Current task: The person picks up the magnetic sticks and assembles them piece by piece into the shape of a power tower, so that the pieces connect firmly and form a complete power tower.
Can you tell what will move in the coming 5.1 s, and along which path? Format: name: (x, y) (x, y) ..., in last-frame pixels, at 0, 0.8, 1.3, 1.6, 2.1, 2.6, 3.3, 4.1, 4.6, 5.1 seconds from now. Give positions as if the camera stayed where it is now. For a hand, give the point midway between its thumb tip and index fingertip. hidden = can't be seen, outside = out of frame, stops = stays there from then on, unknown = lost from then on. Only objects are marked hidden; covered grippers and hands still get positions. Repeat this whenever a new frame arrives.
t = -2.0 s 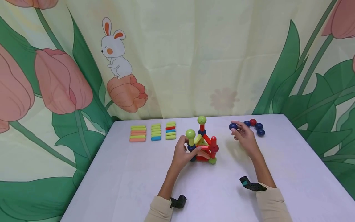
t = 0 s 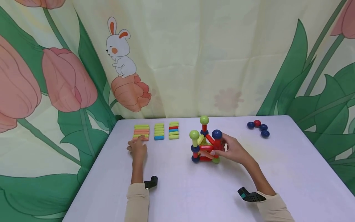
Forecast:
dark blue magnetic ball: (217, 134) (217, 134) (217, 134) (217, 134) (217, 134) (217, 134) (217, 134) (215, 143) (210, 143) (208, 144)
long pink magnetic stick: (141, 139) (151, 136) (189, 126) (197, 129) (198, 130) (201, 133) (202, 134) (208, 133) stops
long lime green magnetic stick: (143, 136) (143, 136) (143, 136) (143, 136) (143, 136) (143, 136) (143, 136) (140, 140) (147, 143) (185, 143)
left hand: (146, 141) (157, 136) (192, 127) (197, 131) (198, 131) (201, 132) (168, 134) (141, 140) (150, 144) (189, 139)
right hand: (215, 147) (216, 132) (209, 131) (208, 131) (208, 131) (208, 129) (209, 134) (218, 139) stops

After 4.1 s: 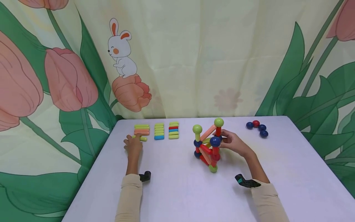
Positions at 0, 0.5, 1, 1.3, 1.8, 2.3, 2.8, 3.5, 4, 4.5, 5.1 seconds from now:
dark blue magnetic ball: (215, 142) (210, 142) (208, 142) (208, 142) (208, 142) (208, 142) (201, 137) (196, 133) (195, 133) (192, 132) (191, 131)
long lime green magnetic stick: (141, 139) (148, 142) (187, 141) (195, 140) (201, 139) (202, 137) (202, 128) stops
long pink magnetic stick: (142, 133) (142, 133) (142, 133) (142, 133) (142, 133) (142, 133) (142, 133) (144, 134) (142, 141) (167, 158) (200, 144)
left hand: (142, 140) (150, 144) (189, 139) (197, 138) (204, 140) (205, 138) (183, 133) (144, 135) (142, 142) (171, 155) (199, 143)
right hand: (218, 139) (217, 140) (217, 140) (217, 140) (217, 142) (217, 142) (218, 142) (214, 144) (213, 144) (211, 146) (217, 141)

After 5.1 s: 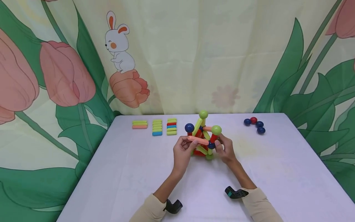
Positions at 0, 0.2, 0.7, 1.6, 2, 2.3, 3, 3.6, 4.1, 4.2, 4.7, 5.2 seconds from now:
short light blue magnetic stick: (157, 133) (157, 133) (157, 133) (157, 133) (159, 133) (159, 133) (182, 119) (195, 115) (198, 118) stops
left hand: (197, 139) (199, 138) (202, 136) (182, 131) (164, 133) (162, 136) (184, 118) (199, 117) (201, 121) (200, 121) (184, 115) (161, 130)
right hand: (215, 137) (216, 138) (213, 139) (228, 134) (220, 138) (222, 136) (216, 114) (207, 112) (208, 112) (207, 112) (218, 114) (222, 126)

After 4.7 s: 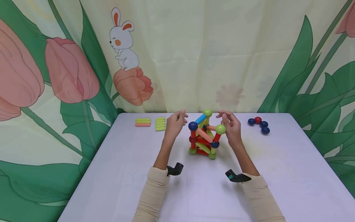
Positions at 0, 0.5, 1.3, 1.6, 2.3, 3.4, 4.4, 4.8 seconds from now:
dark blue magnetic ball: (193, 126) (193, 126) (193, 126) (193, 126) hidden (194, 127) (198, 141) (196, 139)
long pink magnetic stick: (211, 128) (211, 128) (211, 128) (211, 128) hidden hidden (205, 130) (203, 130)
short light blue magnetic stick: (200, 119) (200, 119) (200, 119) (200, 119) (200, 119) (201, 120) (196, 129) (197, 129)
short lime green magnetic stick: (160, 129) (161, 129) (176, 117) (189, 115) (205, 128) (206, 128) (207, 133) (206, 133)
short lime green magnetic stick: (174, 131) (174, 131) (174, 131) (174, 131) (174, 131) (175, 131) (196, 112) (204, 118)
left hand: (188, 114) (164, 129) (178, 119) (192, 118) (209, 129) (177, 133) (199, 113) (207, 119)
right hand: (223, 114) (226, 126) (223, 129) (223, 130) (222, 130) (215, 137) (216, 135) (222, 129)

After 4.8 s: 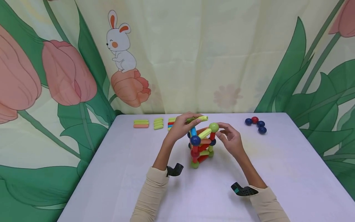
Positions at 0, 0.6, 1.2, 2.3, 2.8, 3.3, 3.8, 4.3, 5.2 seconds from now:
short lime green magnetic stick: (173, 129) (173, 129) (173, 129) (185, 108) (194, 110) stops
short lime green magnetic stick: (159, 127) (159, 127) (159, 127) (159, 127) (159, 127) (161, 126) (161, 130) (176, 121) (190, 127)
left hand: (204, 119) (205, 122) (172, 124) (189, 111) (195, 110) (169, 124) (164, 133) (179, 119) (189, 124)
right hand: (219, 129) (218, 129) (210, 139) stops

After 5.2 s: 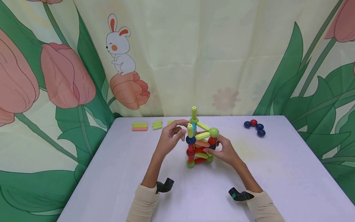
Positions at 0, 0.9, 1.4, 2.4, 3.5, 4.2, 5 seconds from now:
dark blue magnetic ball: (191, 140) (188, 137) (188, 130) hidden hidden (187, 130) (187, 133)
short lime green magnetic stick: (194, 112) (196, 112) (202, 109) (204, 108) (204, 108) (204, 108) (198, 111)
short lime green magnetic stick: (190, 130) (187, 129) (187, 121) (188, 120) (188, 120) (188, 120) (186, 125)
short light blue magnetic stick: hidden (172, 129) (173, 137) (210, 126) stops
dark blue magnetic ball: (261, 133) (261, 133) (261, 133) (261, 133) (261, 133) (261, 132) (225, 108)
left hand: (189, 127) (173, 131) (175, 138) (213, 128) (195, 128) (191, 131) (191, 134)
right hand: (210, 144) (207, 144) (206, 142) (205, 142) (227, 135) (263, 131) (224, 108)

